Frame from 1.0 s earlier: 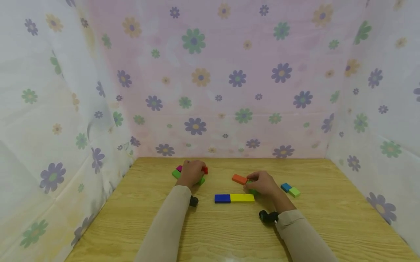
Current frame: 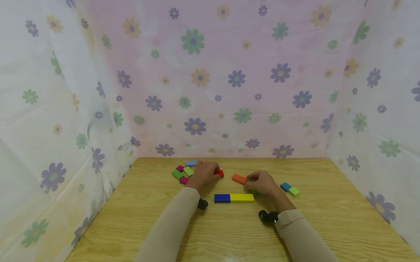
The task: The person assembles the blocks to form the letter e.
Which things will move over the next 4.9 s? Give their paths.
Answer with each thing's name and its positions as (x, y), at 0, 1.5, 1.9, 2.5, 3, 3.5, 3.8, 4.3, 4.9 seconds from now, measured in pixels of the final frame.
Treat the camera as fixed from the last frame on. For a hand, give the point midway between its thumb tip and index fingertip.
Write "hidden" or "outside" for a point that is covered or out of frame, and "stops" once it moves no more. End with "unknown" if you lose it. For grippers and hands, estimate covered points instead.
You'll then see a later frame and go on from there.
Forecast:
left hand: (224, 175) (230, 179) (230, 179) (230, 178) (231, 178) (230, 176) (228, 175) (220, 175) (204, 172)

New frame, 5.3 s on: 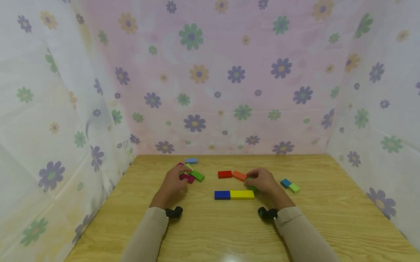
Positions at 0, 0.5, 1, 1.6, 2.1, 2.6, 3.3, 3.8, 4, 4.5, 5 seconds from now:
long magenta block: (187, 178) (187, 179) (188, 181) (189, 182) (190, 181) (191, 179) (195, 179) (200, 179) (202, 179) (207, 178) (209, 179)
left hand: (192, 176) (189, 181) (191, 183) (192, 185) (192, 185) (194, 183) (200, 182) (205, 183) (207, 182) (211, 181) (213, 182)

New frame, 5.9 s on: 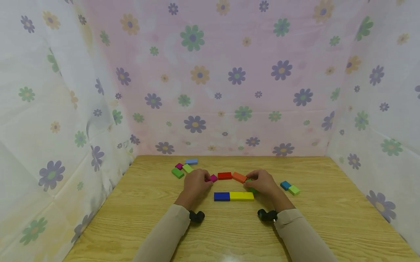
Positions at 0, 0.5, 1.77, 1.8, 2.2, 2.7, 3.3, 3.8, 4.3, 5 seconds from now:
green rectangular block: (199, 176) (199, 176) (199, 176) (199, 176) (199, 176) (200, 177) (198, 175) (195, 179) (197, 183) (202, 188)
left hand: (215, 183) (215, 183) (205, 174) (204, 174) (202, 176) (203, 177) (202, 176) (200, 180) (203, 186) (206, 194)

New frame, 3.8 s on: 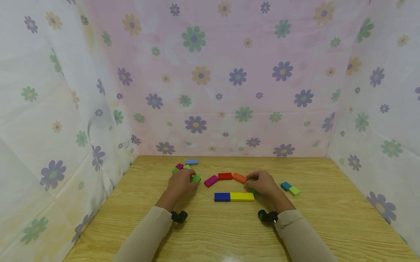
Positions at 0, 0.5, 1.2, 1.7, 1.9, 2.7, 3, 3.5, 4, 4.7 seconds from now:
green rectangular block: (196, 179) (198, 183) (202, 188) stops
left hand: (200, 181) (204, 186) (206, 194) (209, 195) (209, 195) (210, 192) (208, 189) (189, 175) (186, 170) (182, 172)

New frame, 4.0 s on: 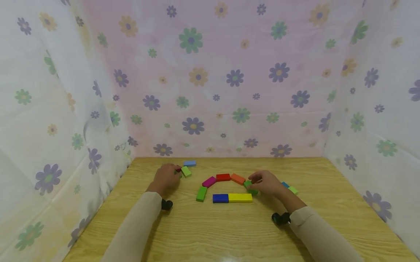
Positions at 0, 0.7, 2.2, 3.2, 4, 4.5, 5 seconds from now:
small magenta block: (178, 170) hidden (192, 174) (207, 191) (210, 197) stops
left hand: (184, 171) (180, 173) (194, 178) (211, 196) (213, 201) stops

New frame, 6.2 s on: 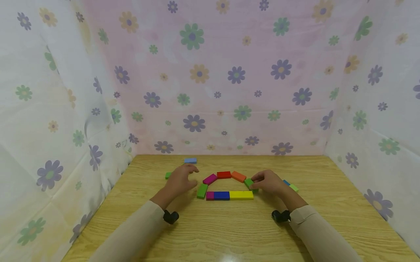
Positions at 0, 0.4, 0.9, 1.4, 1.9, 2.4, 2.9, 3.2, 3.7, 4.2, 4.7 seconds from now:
green rectangular block: (169, 175) (169, 175) (169, 175) (173, 175) (173, 175) (175, 175) (185, 179) (192, 185) (201, 204) (201, 210) (201, 209)
left hand: (201, 178) (185, 172) (178, 174) (176, 176) (175, 176) (177, 176) (187, 181) (194, 185) (204, 203) (204, 208) (199, 210)

